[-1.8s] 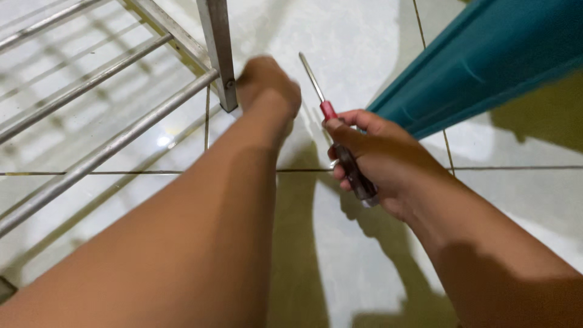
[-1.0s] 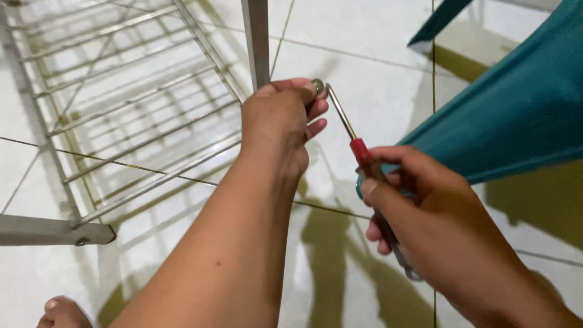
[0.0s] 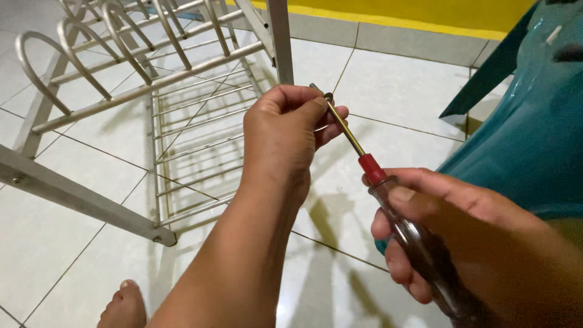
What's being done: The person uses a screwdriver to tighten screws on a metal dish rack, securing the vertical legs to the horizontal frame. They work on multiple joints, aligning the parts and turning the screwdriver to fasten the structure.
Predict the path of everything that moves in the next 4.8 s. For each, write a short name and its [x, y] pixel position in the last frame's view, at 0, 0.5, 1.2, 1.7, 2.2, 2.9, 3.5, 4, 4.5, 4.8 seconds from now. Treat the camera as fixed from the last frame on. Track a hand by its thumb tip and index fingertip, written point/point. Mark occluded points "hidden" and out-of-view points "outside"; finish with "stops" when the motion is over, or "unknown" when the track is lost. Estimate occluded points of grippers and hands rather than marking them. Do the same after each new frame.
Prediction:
screwdriver with red collar and clear handle: [384, 191] [354, 186] [335, 177] [337, 172] [340, 169] [346, 166] [339, 165] [342, 166] [343, 173] [344, 174]
small metal screw: [326, 96] [303, 91] [287, 102] [290, 98] [297, 90] [295, 90] [294, 87] [295, 90] [295, 94] [293, 95]
metal dish rack: [164, 96] [164, 96] [164, 96] [164, 96] [164, 96] [211, 129] [210, 129] [212, 127] [210, 129] [209, 131]
left hand: [321, 97]/[319, 95] [295, 89]/[290, 89] [278, 97]/[277, 101] [283, 91]/[275, 96] [291, 82]/[294, 79] [291, 97]/[289, 82] [288, 92]/[289, 80] [278, 62]/[284, 70] unknown
right hand: [396, 189]/[389, 197] [356, 188]/[364, 192] [335, 177]/[340, 180] [339, 170]/[342, 175] [344, 172]/[351, 171] [351, 166]/[356, 167] [343, 168]/[352, 167] [348, 169]/[353, 168] [348, 179]/[352, 175] [347, 180]/[353, 173]

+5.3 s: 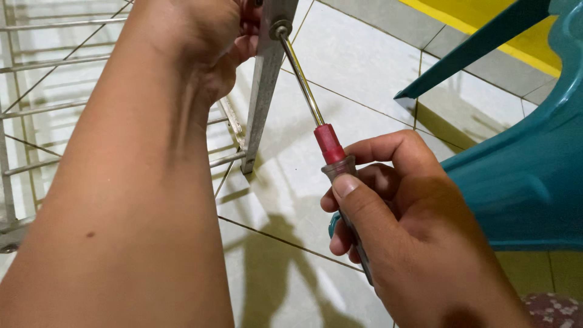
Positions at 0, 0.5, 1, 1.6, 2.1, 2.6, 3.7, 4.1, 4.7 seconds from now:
screwdriver with red collar and clear handle: [339, 166] [337, 159] [339, 159] [343, 154] [339, 148] [350, 144] [348, 141] [344, 144] [353, 140]
small metal screw: [281, 30] [274, 16] [278, 29] [276, 19] [273, 17] [277, 9] [276, 9] [273, 10] [274, 15]
metal dish rack: [100, 50] [106, 44] [109, 41] [104, 28] [100, 26] [111, 32] [114, 33] stops
left hand: outside outside outside/[284, 6] outside/[280, 2] outside outside outside outside outside
right hand: [343, 183]/[354, 170] [350, 164]/[340, 174] [352, 165]/[346, 185] [361, 160]/[349, 190] [354, 159]/[347, 175] [354, 150]/[348, 183] [377, 139]/[344, 194] [374, 159]/[354, 199] [382, 139]/[356, 196]

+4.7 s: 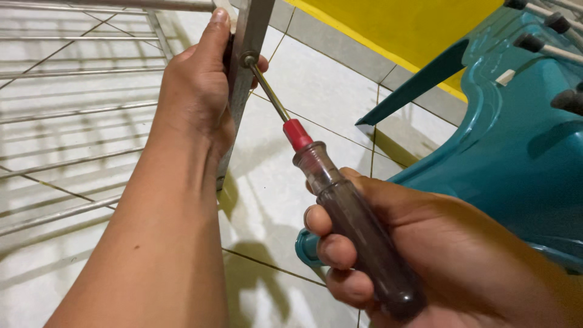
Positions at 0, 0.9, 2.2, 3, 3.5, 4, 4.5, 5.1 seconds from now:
right hand: [338, 166]/[318, 215] [330, 170]/[304, 219] [329, 190]/[324, 203] [328, 179]/[315, 203] [333, 187]/[328, 213] [336, 183]/[333, 206] [329, 187]/[319, 208] [323, 179]/[320, 201]

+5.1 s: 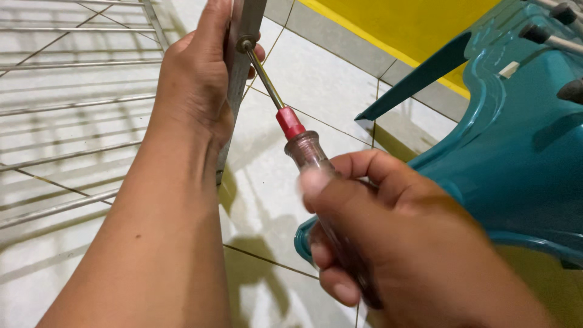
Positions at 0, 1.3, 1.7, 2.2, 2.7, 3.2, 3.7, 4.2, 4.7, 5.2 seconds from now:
screwdriver with red collar and clear handle: [308, 155] [296, 163] [313, 159] [316, 154] [314, 153] [314, 153] [321, 153] [328, 154] [320, 160] [328, 154]
left hand: outside/[249, 36] [223, 5]/[251, 35] [223, 2]/[252, 31] [221, 0]/[249, 30] [222, 4]/[249, 33] [225, 5]/[253, 33] [222, 2]/[251, 35] [226, 2]/[255, 37] [226, 6]/[253, 41] [223, 3]/[253, 38]
right hand: [321, 175]/[318, 197] [328, 163]/[293, 201] [322, 181]/[327, 185] [352, 158]/[313, 197] [324, 160]/[325, 177] [316, 181]/[331, 178] [348, 152]/[328, 183] [330, 186]/[348, 174] [351, 155]/[324, 190] [333, 178]/[347, 177]

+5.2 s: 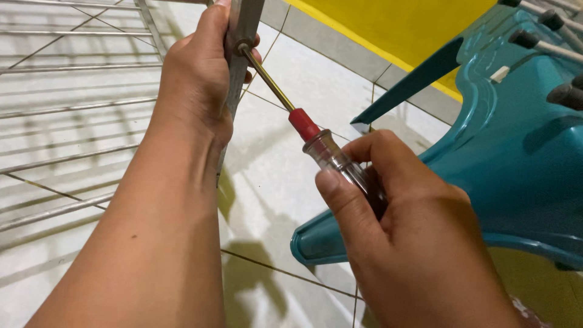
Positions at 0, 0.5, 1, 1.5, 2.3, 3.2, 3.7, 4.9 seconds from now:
screwdriver with red collar and clear handle: [325, 153] [315, 155] [320, 149] [310, 154] [312, 152] [309, 154] [313, 149] [310, 154]
left hand: [220, 1]/[250, 37] outside/[248, 38] [224, 0]/[249, 39] [220, 4]/[249, 40] outside/[250, 37] outside/[250, 34] [227, 4]/[245, 34] [223, 5]/[247, 39]
right hand: [330, 177]/[344, 177] [348, 147]/[310, 189] [329, 171]/[339, 175] [331, 157]/[318, 188] [339, 148]/[309, 197] [338, 152]/[324, 198] [311, 168]/[322, 183] [332, 152]/[325, 186]

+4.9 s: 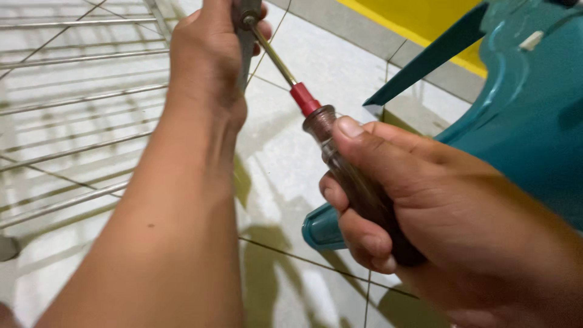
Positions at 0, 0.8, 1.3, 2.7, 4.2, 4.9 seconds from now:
screwdriver with red collar and clear handle: [326, 129] [350, 83] [245, 123] [195, 268] [190, 234] [195, 237]
small metal screw: [249, 20] outside outside hidden hidden hidden
left hand: outside/[256, 12] outside/[86, 7] outside [57, 109]/[22, 47] [45, 102]/[44, 34] [60, 103]/[51, 39]
right hand: [350, 126]/[342, 163] [368, 121]/[378, 187] [260, 184]/[273, 215] outside/[233, 301] [221, 264]/[234, 287] [233, 243]/[233, 291]

